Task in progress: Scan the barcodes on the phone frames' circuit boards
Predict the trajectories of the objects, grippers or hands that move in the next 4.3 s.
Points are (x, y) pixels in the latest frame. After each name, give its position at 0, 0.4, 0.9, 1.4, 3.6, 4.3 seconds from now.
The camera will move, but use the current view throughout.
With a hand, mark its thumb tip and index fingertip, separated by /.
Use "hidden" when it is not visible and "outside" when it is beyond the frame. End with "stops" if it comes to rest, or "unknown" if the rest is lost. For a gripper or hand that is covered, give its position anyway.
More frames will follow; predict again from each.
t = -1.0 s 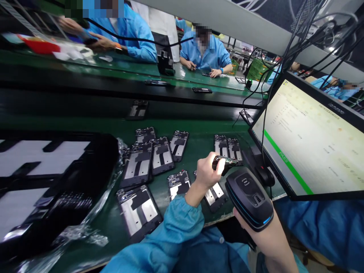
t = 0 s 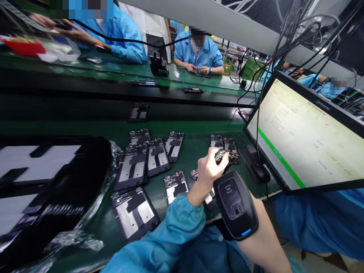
black handheld barcode scanner: (235, 205) (236, 203) (238, 204) (238, 206) (248, 177) (247, 178)
phone frame with circuit board: (226, 158) (227, 158) (227, 157) (228, 157) (238, 197) (238, 197)
left hand: (225, 154)/(219, 153) (226, 155)/(220, 153) (226, 155)/(219, 152) (226, 154)/(219, 151) (5, 97)/outside (221, 154)/(219, 146)
right hand: (230, 219)/(227, 205) (228, 215)/(226, 203) (229, 216)/(228, 205) (231, 219)/(229, 210) (246, 182)/(239, 177) (245, 189)/(241, 176)

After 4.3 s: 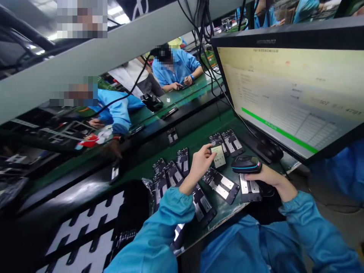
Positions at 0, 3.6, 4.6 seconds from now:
black handheld barcode scanner: (247, 165) hidden (211, 180)
phone frame with circuit board: (172, 136) (188, 126) (188, 167)
flat phone battery: (218, 156) (206, 111) (206, 111)
left hand: (216, 152)/(213, 145) (184, 123)/(193, 123) (197, 154)/(199, 157)

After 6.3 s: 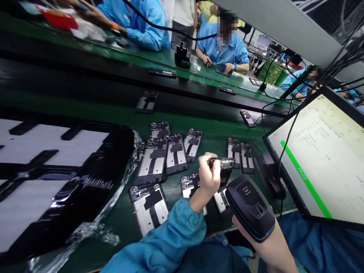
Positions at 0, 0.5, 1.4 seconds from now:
black handheld barcode scanner: (245, 203) (251, 213) (245, 189)
phone frame with circuit board: (223, 168) (224, 168) (223, 159)
left hand: (215, 161)/(213, 158) (219, 162)/(215, 159) (225, 155)/(220, 151)

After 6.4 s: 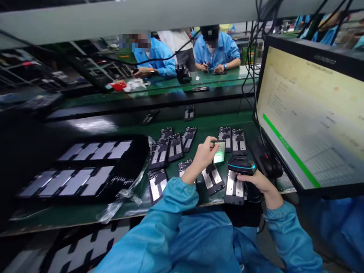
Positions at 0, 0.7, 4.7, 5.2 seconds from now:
black handheld barcode scanner: (242, 166) (255, 157) (218, 173) (214, 167)
phone frame with circuit board: (189, 113) (189, 113) (193, 139) (189, 134)
flat phone battery: (219, 152) (236, 178) (202, 102) (202, 102)
left hand: (221, 145)/(220, 141) (234, 174)/(236, 167) (208, 133)/(211, 132) (211, 135)/(214, 137)
right hand: (239, 177)/(236, 168) (246, 159)/(242, 158) (204, 184)/(208, 185) (209, 177)/(209, 171)

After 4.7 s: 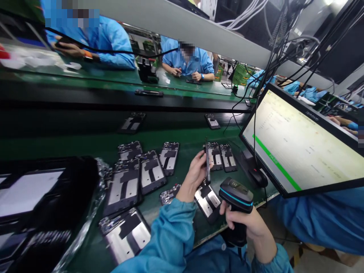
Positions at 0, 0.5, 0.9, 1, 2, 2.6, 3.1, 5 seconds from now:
black handheld barcode scanner: (236, 197) (224, 190) (225, 190) (225, 193) (222, 191) (224, 195) (226, 197) (217, 201)
phone frame with circuit board: (207, 165) (207, 161) (207, 159) (209, 159) (201, 162) (202, 164) (202, 164) (193, 171)
left hand: (207, 153)/(204, 149) (211, 155)/(211, 155) (210, 156)/(208, 157) (204, 155)/(207, 160) (198, 158)/(198, 169) (200, 160)/(198, 171) (201, 160)/(200, 170) (187, 165)/(189, 174)
right hand: (228, 214)/(225, 213) (219, 203)/(219, 197) (220, 204)/(221, 198) (220, 206)/(219, 199) (213, 207)/(210, 192) (216, 212)/(213, 198) (218, 215)/(214, 202) (205, 218)/(206, 212)

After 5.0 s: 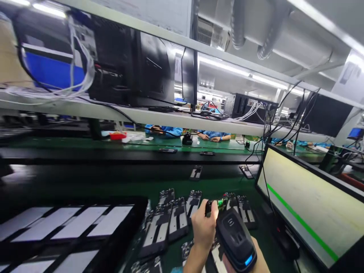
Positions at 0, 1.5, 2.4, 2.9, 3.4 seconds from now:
black handheld barcode scanner: (235, 240) (283, 233) (280, 234) (272, 227) (275, 231)
phone frame with circuit board: (218, 206) (256, 268) (256, 270) (261, 272) (261, 272)
left hand: (214, 202)/(213, 212) (257, 233)/(257, 244) (258, 234)/(258, 243) (263, 239)/(259, 239) (263, 240)/(259, 238)
right hand: (225, 257)/(226, 251) (282, 248)/(287, 254) (278, 250)/(283, 252) (272, 247)/(278, 246) (275, 250)/(281, 251)

